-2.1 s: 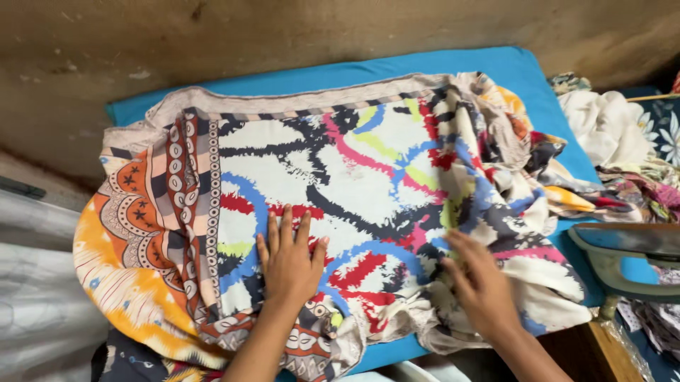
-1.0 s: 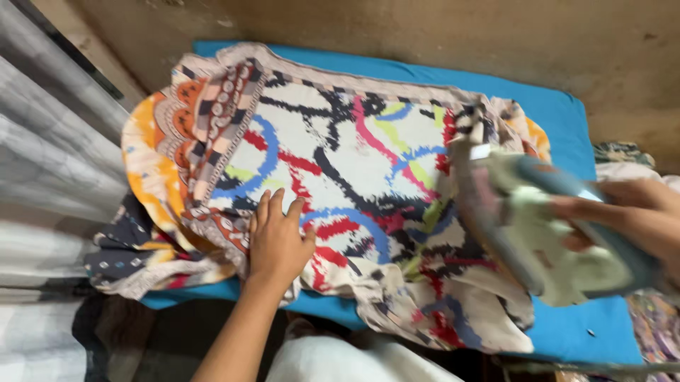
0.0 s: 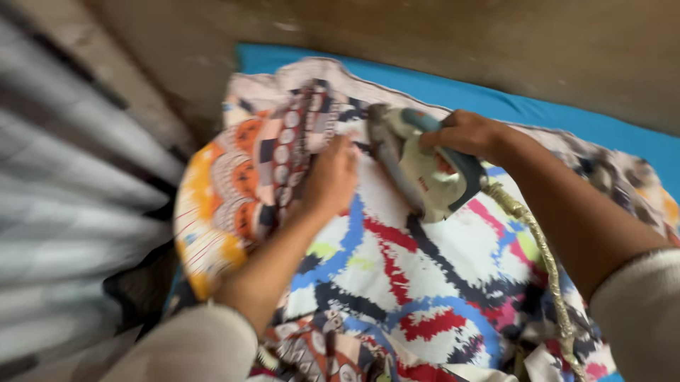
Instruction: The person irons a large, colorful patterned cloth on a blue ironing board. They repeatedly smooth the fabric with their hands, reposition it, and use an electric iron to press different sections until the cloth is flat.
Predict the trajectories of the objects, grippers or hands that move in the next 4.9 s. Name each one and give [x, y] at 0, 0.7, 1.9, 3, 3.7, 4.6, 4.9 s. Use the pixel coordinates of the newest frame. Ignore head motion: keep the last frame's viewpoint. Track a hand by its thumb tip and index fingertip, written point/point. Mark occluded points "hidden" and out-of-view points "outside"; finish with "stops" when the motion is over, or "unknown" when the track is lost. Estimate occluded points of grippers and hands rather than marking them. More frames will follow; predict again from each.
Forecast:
white and teal electric iron: [425, 164] [487, 179] [380, 154] [569, 193] outside outside outside
left hand: [355, 152]/[356, 139] [359, 114]/[363, 94] [339, 78]/[352, 65] [373, 121]/[366, 90] [383, 293]/[378, 252] [466, 308]/[456, 278] [360, 259]/[338, 241]
right hand: [426, 140]/[440, 157] [494, 161]/[502, 175] [372, 122]/[381, 145] [594, 156]/[588, 177] outside outside outside

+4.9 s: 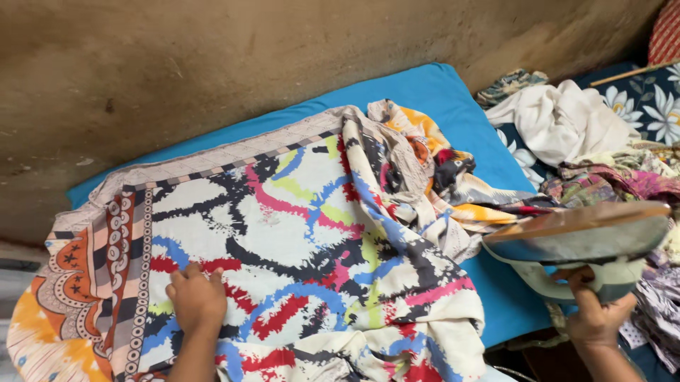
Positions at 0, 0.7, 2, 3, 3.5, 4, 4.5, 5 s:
colorful patterned cloth: [276, 255] [274, 269] [279, 279] [267, 234] [278, 230] [266, 234] [278, 251] [280, 257]
white and teal electric iron: [579, 253] [551, 250] stops
left hand: [221, 269]/[200, 267] [124, 292]/[122, 293] [119, 217]/[117, 212] [74, 177]/[77, 180] [114, 160]/[108, 146] [209, 281]/[204, 256] [187, 312]/[195, 297] [183, 312]/[179, 312]
right hand: [579, 282]/[574, 288] [437, 279]/[471, 255] [357, 194]/[353, 164] [330, 107]/[333, 97] [337, 86]/[351, 85] [295, 227]/[303, 203] [364, 268]/[354, 258] [341, 272]/[346, 274]

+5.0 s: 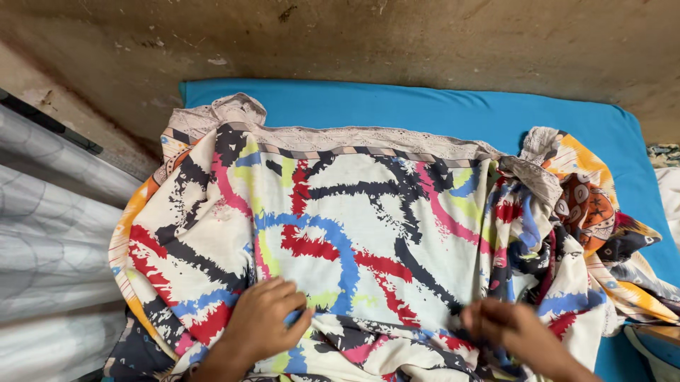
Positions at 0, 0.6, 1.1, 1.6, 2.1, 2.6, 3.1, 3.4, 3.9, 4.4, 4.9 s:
colorful patterned cloth: [367, 255] [375, 248] [368, 238] [375, 235] [356, 248] stops
white and teal electric iron: [657, 350] [657, 350] [657, 350] [657, 350] [657, 350] [657, 350] outside [567, 262] [420, 167] [389, 146] [375, 136]
left hand: [310, 307]/[302, 303] [326, 152]/[318, 128] [342, 124]/[338, 111] [344, 111]/[340, 109] [338, 162]/[328, 138] [337, 237]/[319, 207] [409, 347]/[428, 303] [405, 380]/[424, 360] [354, 203]/[353, 202] [328, 114]/[325, 113] [296, 127]/[290, 121]
right hand: [468, 315]/[464, 315] [460, 153]/[468, 133] [415, 162]/[418, 140] [449, 123]/[456, 120] [430, 183]/[444, 155] [627, 378]/[637, 374] outside [613, 250]/[606, 228] [412, 147]/[443, 146] [388, 136]/[406, 123] [371, 123]/[390, 111]

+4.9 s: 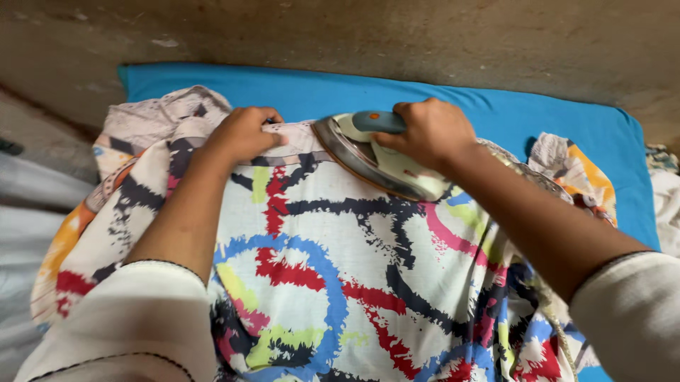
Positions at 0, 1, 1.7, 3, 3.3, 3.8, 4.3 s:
colorful patterned cloth: [335, 255] [335, 255] [335, 255] [335, 255] [361, 283] [391, 333] [391, 333]
white and teal electric iron: [380, 156] [478, 169] [412, 223] outside outside outside outside
left hand: [282, 133]/[275, 124] [285, 174]/[285, 145] [267, 166]/[278, 149] [508, 367]/[510, 354] [547, 367]/[526, 343] outside outside
right hand: [376, 140]/[398, 124] [480, 146]/[510, 152] [406, 214]/[433, 210] outside outside outside outside

